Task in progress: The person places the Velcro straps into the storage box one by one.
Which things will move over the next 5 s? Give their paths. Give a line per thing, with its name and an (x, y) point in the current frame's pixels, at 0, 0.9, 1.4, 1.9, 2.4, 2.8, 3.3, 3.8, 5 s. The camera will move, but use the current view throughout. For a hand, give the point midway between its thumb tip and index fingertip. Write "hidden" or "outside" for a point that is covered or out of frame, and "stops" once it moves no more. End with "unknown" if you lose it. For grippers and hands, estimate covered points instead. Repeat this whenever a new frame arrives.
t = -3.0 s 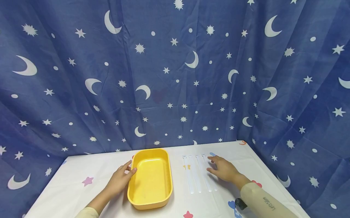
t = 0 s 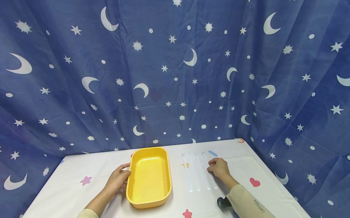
white Velcro strap: (209, 171) (209, 171) (208, 170) (208, 170) (207, 170) (206, 169) (203, 168) (200, 167) (187, 165)
right hand: (208, 167) (208, 166) (208, 166) (208, 165) (207, 164) (205, 163) (202, 161) (200, 159) (186, 156)

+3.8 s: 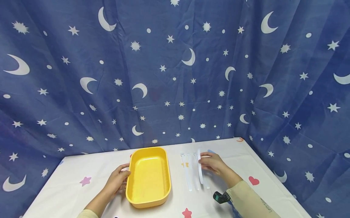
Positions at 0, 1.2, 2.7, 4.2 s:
white Velcro strap: (200, 167) (186, 165) (175, 165) (160, 172)
right hand: (199, 158) (185, 155) (173, 156) (159, 163)

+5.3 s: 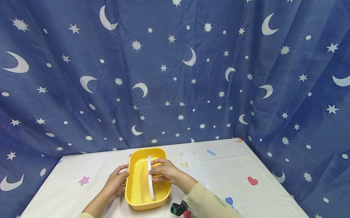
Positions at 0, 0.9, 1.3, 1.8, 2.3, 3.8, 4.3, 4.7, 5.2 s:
white Velcro strap: (150, 177) (141, 181) (139, 183) stops
right hand: (149, 168) (140, 172) (138, 175) (137, 177) (137, 179) stops

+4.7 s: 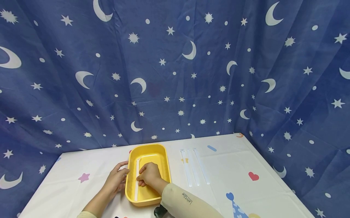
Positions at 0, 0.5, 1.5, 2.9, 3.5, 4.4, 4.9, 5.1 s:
right hand: (138, 177) (138, 178) (156, 151) (199, 156) (198, 160) stops

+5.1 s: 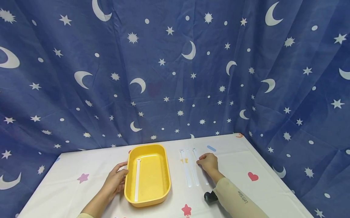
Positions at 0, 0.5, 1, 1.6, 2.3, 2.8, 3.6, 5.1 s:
white Velcro strap: (200, 167) (200, 167) (200, 166) (200, 166) (200, 167) (200, 167) (200, 169) (186, 168)
right hand: (198, 161) (198, 162) (199, 161) (200, 160) (200, 160) (200, 159) (199, 157) (185, 157)

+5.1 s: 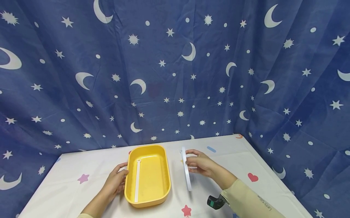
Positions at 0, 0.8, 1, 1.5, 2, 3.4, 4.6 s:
white Velcro strap: (186, 169) (173, 169) (170, 169) (163, 169) (155, 172) (143, 181) (141, 182)
right hand: (185, 158) (172, 158) (170, 158) (162, 159) (155, 162) (143, 173) (142, 177)

